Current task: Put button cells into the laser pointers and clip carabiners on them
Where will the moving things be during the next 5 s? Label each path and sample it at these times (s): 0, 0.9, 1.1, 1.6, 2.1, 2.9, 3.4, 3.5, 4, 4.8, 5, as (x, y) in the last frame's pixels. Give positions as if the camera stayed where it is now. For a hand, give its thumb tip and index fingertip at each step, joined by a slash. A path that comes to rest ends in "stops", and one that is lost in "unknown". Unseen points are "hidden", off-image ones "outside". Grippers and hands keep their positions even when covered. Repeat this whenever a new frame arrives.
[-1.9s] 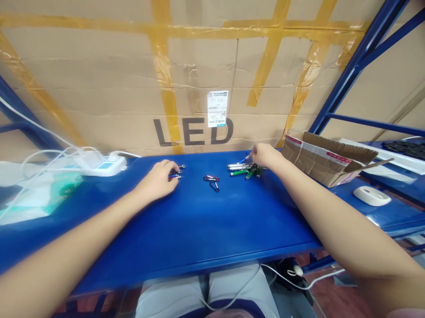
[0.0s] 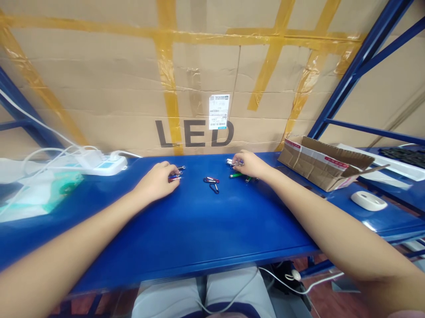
blue carabiner: hidden hidden hidden hidden hidden hidden hidden hidden (203, 185) (194, 185) hidden
left hand: (179, 179)/(179, 176) (178, 178)/(178, 176) (178, 178)/(178, 176) (178, 179)/(178, 176) (177, 179)/(177, 176) (179, 179)/(177, 179) (193, 170)/(193, 174) (196, 172)/(197, 177) (199, 185)/(194, 191) (196, 186)/(182, 196) (200, 182)/(190, 194)
right hand: (235, 167)/(233, 166) (234, 167)/(231, 166) (233, 167)/(232, 169) (235, 168)/(232, 169) (231, 151)/(232, 154) (215, 174)/(211, 169) (209, 173)/(203, 171) (209, 174)/(202, 170) (206, 190)/(203, 180) (218, 175)/(219, 176) (210, 172)/(213, 174)

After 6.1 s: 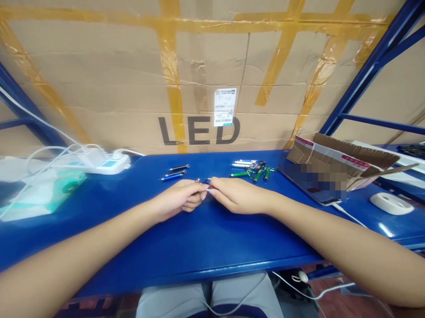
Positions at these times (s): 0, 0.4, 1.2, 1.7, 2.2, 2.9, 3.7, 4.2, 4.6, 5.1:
red laser pointer: (201, 188) (203, 192) (207, 194) (204, 195) (200, 186) (231, 163) (235, 167) (238, 170) stops
blue laser pointer: (172, 177) (172, 177) (172, 177) (172, 177) (172, 177) (172, 177) (172, 177) (187, 181) (196, 178) (193, 174)
red carabiner: (207, 183) (209, 185) (214, 177) (212, 176) (213, 173) (239, 153) hidden hidden hidden hidden
blue carabiner: (201, 187) (201, 187) (201, 187) (201, 187) (201, 187) (201, 187) (201, 187) (201, 187) (201, 187) (210, 183)
left hand: (212, 185)/(199, 199) (219, 193)/(211, 206) (215, 183)/(216, 189) (213, 181)/(218, 178) (208, 176)/(209, 169) (192, 178)/(192, 180) (179, 179)/(177, 176) (188, 179)/(184, 180) (195, 175)/(193, 180) (194, 173)/(195, 174)
right hand: (210, 193)/(217, 198) (213, 191)/(220, 193) (218, 180)/(225, 184) (214, 179)/(222, 184) (216, 180)/(222, 184) (240, 152)/(247, 160) (219, 188)/(223, 184) (222, 190)/(226, 190) (217, 195)/(203, 186) (215, 193)/(216, 195)

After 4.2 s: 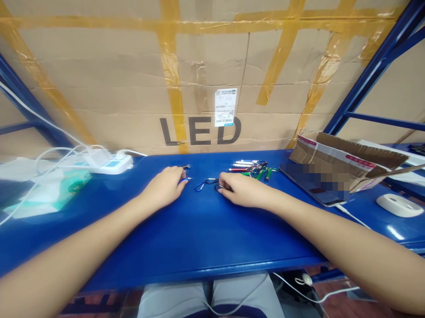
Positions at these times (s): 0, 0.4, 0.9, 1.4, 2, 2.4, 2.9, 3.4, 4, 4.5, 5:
blue laser pointer: (183, 180) (190, 177) (188, 174) (195, 184) (194, 181) (195, 183) (197, 185) (204, 187) (202, 183) (221, 177) (231, 172)
blue carabiner: (201, 186) (200, 187) (209, 182) (208, 182) (208, 182) (209, 183) (210, 183) (212, 180) (212, 174) (225, 166) (243, 164)
left hand: (188, 179)/(184, 180) (195, 175)/(192, 180) (193, 173)/(194, 174) (214, 189)/(212, 194) (210, 183)/(205, 191) (211, 183)/(203, 194) (213, 183)/(209, 195) (215, 188)/(208, 200) (209, 178)/(209, 179) (200, 184)/(204, 177) (180, 178)/(179, 172)
right hand: (221, 189)/(225, 189) (216, 195)/(202, 186) (214, 192)/(215, 194) (211, 191)/(213, 190) (209, 190)/(216, 194) (210, 193)/(217, 194) (211, 191)/(218, 193) (214, 183)/(220, 189) (215, 179)/(221, 183) (225, 163)/(233, 174) (243, 164)/(246, 169)

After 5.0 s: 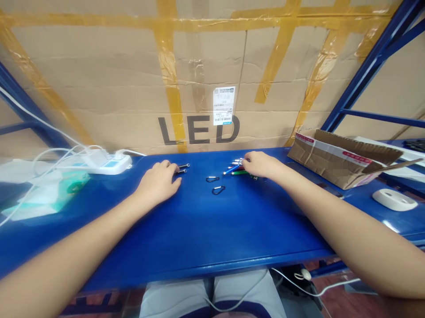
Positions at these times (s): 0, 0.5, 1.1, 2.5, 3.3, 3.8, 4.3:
black laser pointer: (179, 171) (179, 171) (190, 178) (197, 178) stops
black carabiner: (218, 190) (218, 190) (216, 184) (211, 182) stops
left hand: (180, 177)/(178, 171) (177, 178)/(177, 173) (188, 178)/(193, 173) (211, 180)/(207, 191) (210, 179)/(202, 189) (211, 179)/(204, 192) (211, 181)/(200, 191)
right hand: (242, 161)/(245, 167) (221, 183)/(221, 180) (216, 186)/(220, 186) (215, 183)/(214, 183) (210, 190)/(217, 191) (212, 192)/(220, 196) (211, 193)/(219, 196)

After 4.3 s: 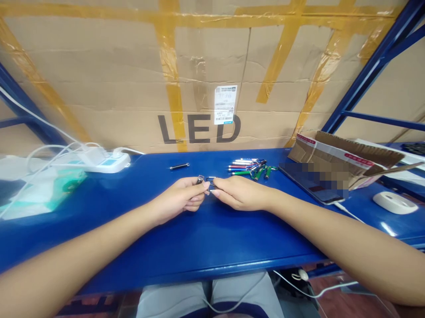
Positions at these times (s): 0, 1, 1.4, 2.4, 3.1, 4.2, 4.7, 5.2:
black laser pointer: (199, 181) (209, 189) (208, 195) (223, 175) (231, 172) hidden hidden hidden
black laser pointer: (179, 166) (179, 166) (179, 166) (179, 166) (182, 171) (206, 185) (205, 187) (207, 189)
black carabiner: (210, 181) (212, 177) (212, 179) (227, 162) hidden hidden hidden hidden
left hand: (212, 182)/(201, 193) (217, 189)/(216, 200) (222, 192)/(218, 202) (191, 165)/(183, 179) (184, 174)/(184, 165) (208, 183)/(203, 192) (212, 182)/(205, 192) (213, 184)/(208, 194)
right hand: (212, 194)/(220, 197) (216, 179)/(224, 186) (215, 182)/(221, 188) (226, 158)/(234, 170) (225, 173)/(224, 168) (213, 190)/(213, 183) (212, 186)/(221, 193) (213, 186)/(220, 192)

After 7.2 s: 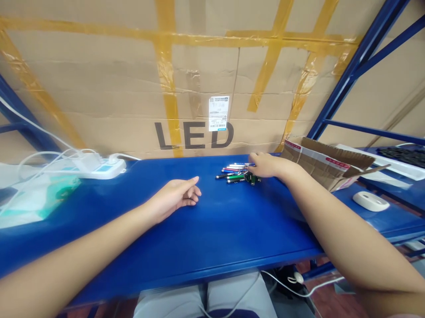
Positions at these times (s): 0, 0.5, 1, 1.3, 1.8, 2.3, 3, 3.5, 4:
red laser pointer: (230, 170) (224, 171) (216, 171) (218, 172) (206, 170) stops
black laser pointer: (224, 176) (219, 177) (207, 176) (209, 176) (202, 176) stops
silver laser pointer with carabiner: (238, 164) (228, 165) (219, 165) (221, 165) (210, 165) stops
bunch of green and silver laser pointers with carabiners: (241, 174) (233, 173) (224, 176) (232, 176) (218, 172) stops
left hand: (201, 177)/(189, 196) (203, 178)/(196, 197) (204, 189)/(208, 186) (207, 189)/(198, 202) (205, 191)/(204, 197) (204, 184)/(196, 201) (208, 190)/(208, 189) (204, 187)/(208, 182) (207, 193)/(210, 191)
right hand: (245, 167)/(249, 164) (226, 184)/(226, 162) (218, 176)/(213, 165) (239, 198)/(225, 163) (214, 180)/(216, 163) (222, 180)/(222, 177) (209, 191)/(206, 188) (211, 185)/(216, 193) (211, 187)/(217, 196)

